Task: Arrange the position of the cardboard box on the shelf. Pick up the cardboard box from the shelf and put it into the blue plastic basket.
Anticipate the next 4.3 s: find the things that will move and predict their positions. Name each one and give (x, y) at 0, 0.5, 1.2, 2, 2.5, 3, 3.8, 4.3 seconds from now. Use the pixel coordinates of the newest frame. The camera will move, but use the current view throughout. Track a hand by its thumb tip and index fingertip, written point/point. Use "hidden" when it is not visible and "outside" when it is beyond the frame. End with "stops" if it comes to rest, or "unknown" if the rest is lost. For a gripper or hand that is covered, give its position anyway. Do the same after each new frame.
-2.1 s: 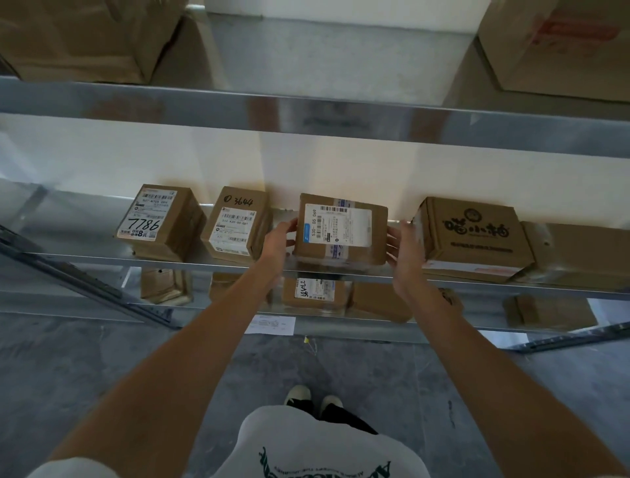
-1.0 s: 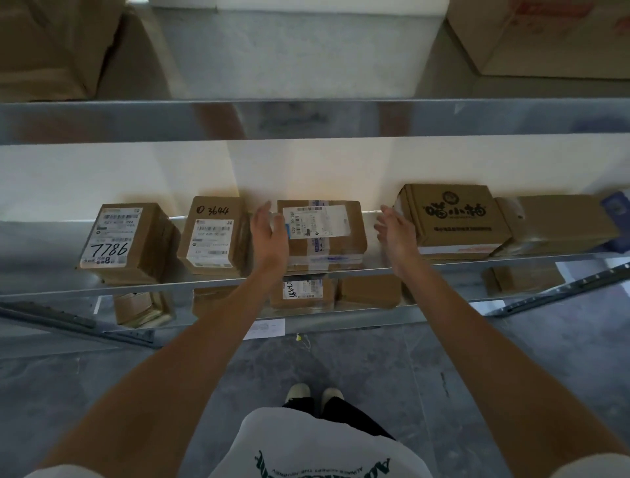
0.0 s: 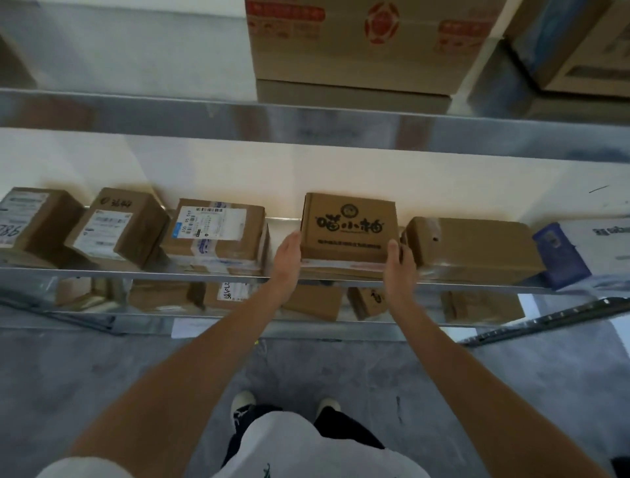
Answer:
brown box with printed logo and handwritten note: (348, 235) (351, 239) (347, 237) (342, 247) (352, 263) (404, 292) outside outside
left hand: (301, 231)/(313, 238) (291, 223)/(306, 228) (282, 220)/(301, 225) (294, 204)/(310, 213) (318, 198)/(355, 219) (375, 232)/(410, 254) (629, 369)/outside outside
right hand: (393, 242)/(388, 245) (417, 230)/(395, 239) (408, 226)/(389, 234) (412, 259)/(388, 267) (394, 274)/(368, 282) (455, 293)/(408, 289) outside outside

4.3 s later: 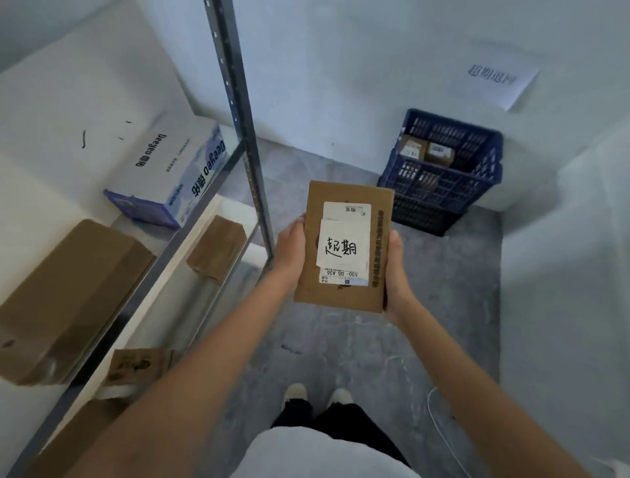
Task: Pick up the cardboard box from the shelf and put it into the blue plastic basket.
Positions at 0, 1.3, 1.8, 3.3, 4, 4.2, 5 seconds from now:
brown box with printed logo and handwritten note: (345, 246) (461, 150) (489, 141) (465, 156) (463, 157) (463, 157) (429, 131)
left hand: (304, 218)/(321, 226) (435, 135)/(445, 150) (464, 131)/(471, 144) (468, 150)/(463, 158) (465, 153)/(460, 159) (467, 153)/(461, 159) (415, 123)/(418, 132)
right hand: (388, 229)/(367, 238) (488, 153)/(460, 162) (510, 148)/(487, 150) (481, 170)/(461, 173) (479, 170)/(461, 172) (480, 170)/(460, 172) (449, 131)/(432, 139)

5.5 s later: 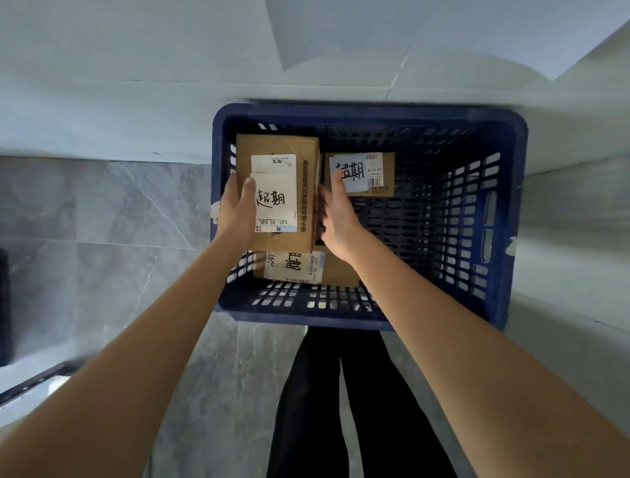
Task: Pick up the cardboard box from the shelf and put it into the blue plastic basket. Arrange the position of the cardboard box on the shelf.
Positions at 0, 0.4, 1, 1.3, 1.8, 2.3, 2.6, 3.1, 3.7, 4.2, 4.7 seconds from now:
brown box with printed logo and handwritten note: (278, 193) (261, 200) (261, 200) (261, 200) (261, 200) hidden hidden hidden hidden hidden hidden
left hand: (249, 179)/(237, 171) (296, 240)/(276, 205) (272, 384)/(215, 309) outside unknown
right hand: (335, 172)/(311, 185) (362, 213)/(376, 199) (351, 347)/(357, 249) outside/(107, 459) outside outside outside outside outside unknown

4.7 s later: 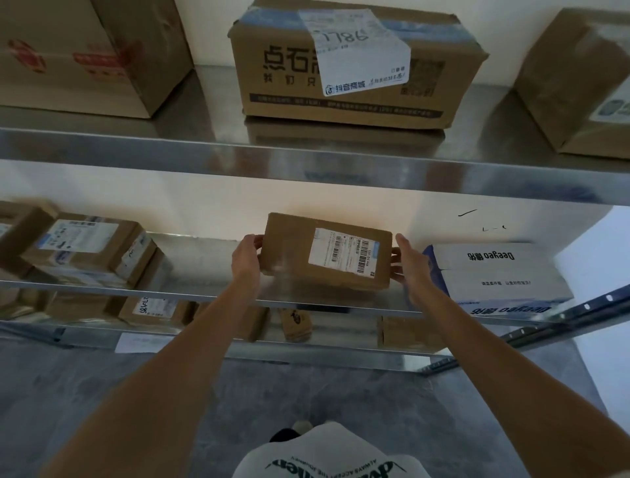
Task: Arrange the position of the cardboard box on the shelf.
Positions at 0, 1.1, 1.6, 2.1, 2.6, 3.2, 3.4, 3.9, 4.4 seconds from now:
long brown box with shipping label: (327, 251) (317, 268) (310, 267) stops
white and blue Deeyeo box: (497, 280) (497, 280) (497, 280) (491, 280) (485, 279) (484, 273) (479, 275) (475, 283) (468, 286)
left hand: (252, 240)/(266, 237) (258, 257)/(253, 251) (393, 271)/(398, 255) (438, 282)/(436, 288) (412, 272)/(432, 278) (411, 250)/(422, 258) (411, 254)/(422, 262) (420, 255)/(430, 260) (442, 252)/(406, 259)
right hand: (398, 236)/(387, 251) (377, 262)/(376, 267) (483, 284)/(477, 278) (552, 280)/(563, 277) (566, 276)/(543, 286) (571, 261)/(550, 269) (563, 262)/(535, 274) (556, 271)/(524, 285) (546, 303)/(521, 312)

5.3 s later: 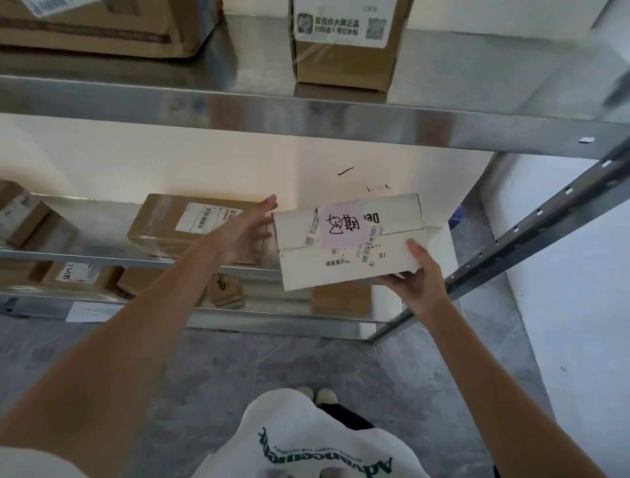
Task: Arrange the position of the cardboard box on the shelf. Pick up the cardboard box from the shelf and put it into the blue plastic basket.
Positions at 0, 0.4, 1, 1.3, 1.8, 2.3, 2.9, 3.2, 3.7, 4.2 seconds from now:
white and blue Deeyeo box: (349, 241) (338, 231) (324, 235) (326, 243) (379, 310) outside outside outside outside outside
left hand: (276, 200)/(288, 215) (287, 197)/(288, 210) (266, 182)/(282, 202) (270, 189)/(287, 212) (338, 243)/(344, 263) (521, 389)/(496, 407) outside outside outside outside
right hand: (403, 247)/(396, 244) (399, 240)/(390, 242) (397, 200)/(381, 218) (404, 213)/(387, 227) (460, 305)/(436, 311) outside outside outside outside outside

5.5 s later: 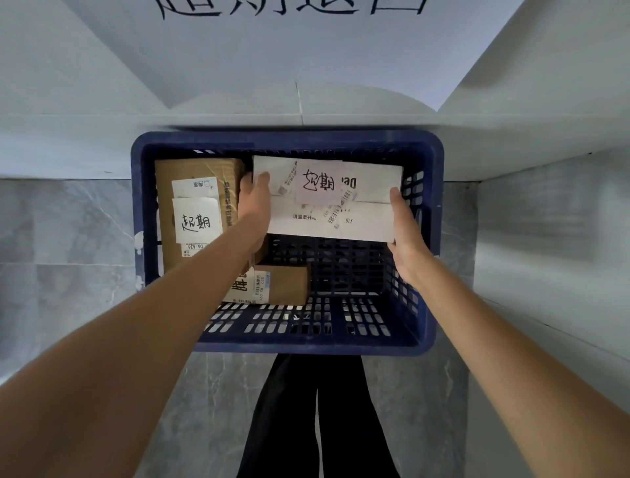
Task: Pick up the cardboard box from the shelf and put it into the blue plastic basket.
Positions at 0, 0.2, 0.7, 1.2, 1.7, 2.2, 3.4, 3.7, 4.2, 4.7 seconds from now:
white and blue Deeyeo box: (328, 198) (326, 194) (323, 196) (310, 212) (310, 212) hidden hidden hidden hidden hidden
left hand: (263, 175)/(253, 171) (262, 173)/(253, 169) (263, 165)/(243, 151) (233, 239)/(187, 193) outside unknown
right hand: (390, 184)/(388, 195) (392, 180)/(384, 189) (388, 174)/(394, 186) (358, 239)/(396, 183) (57, 429)/(95, 273) unknown

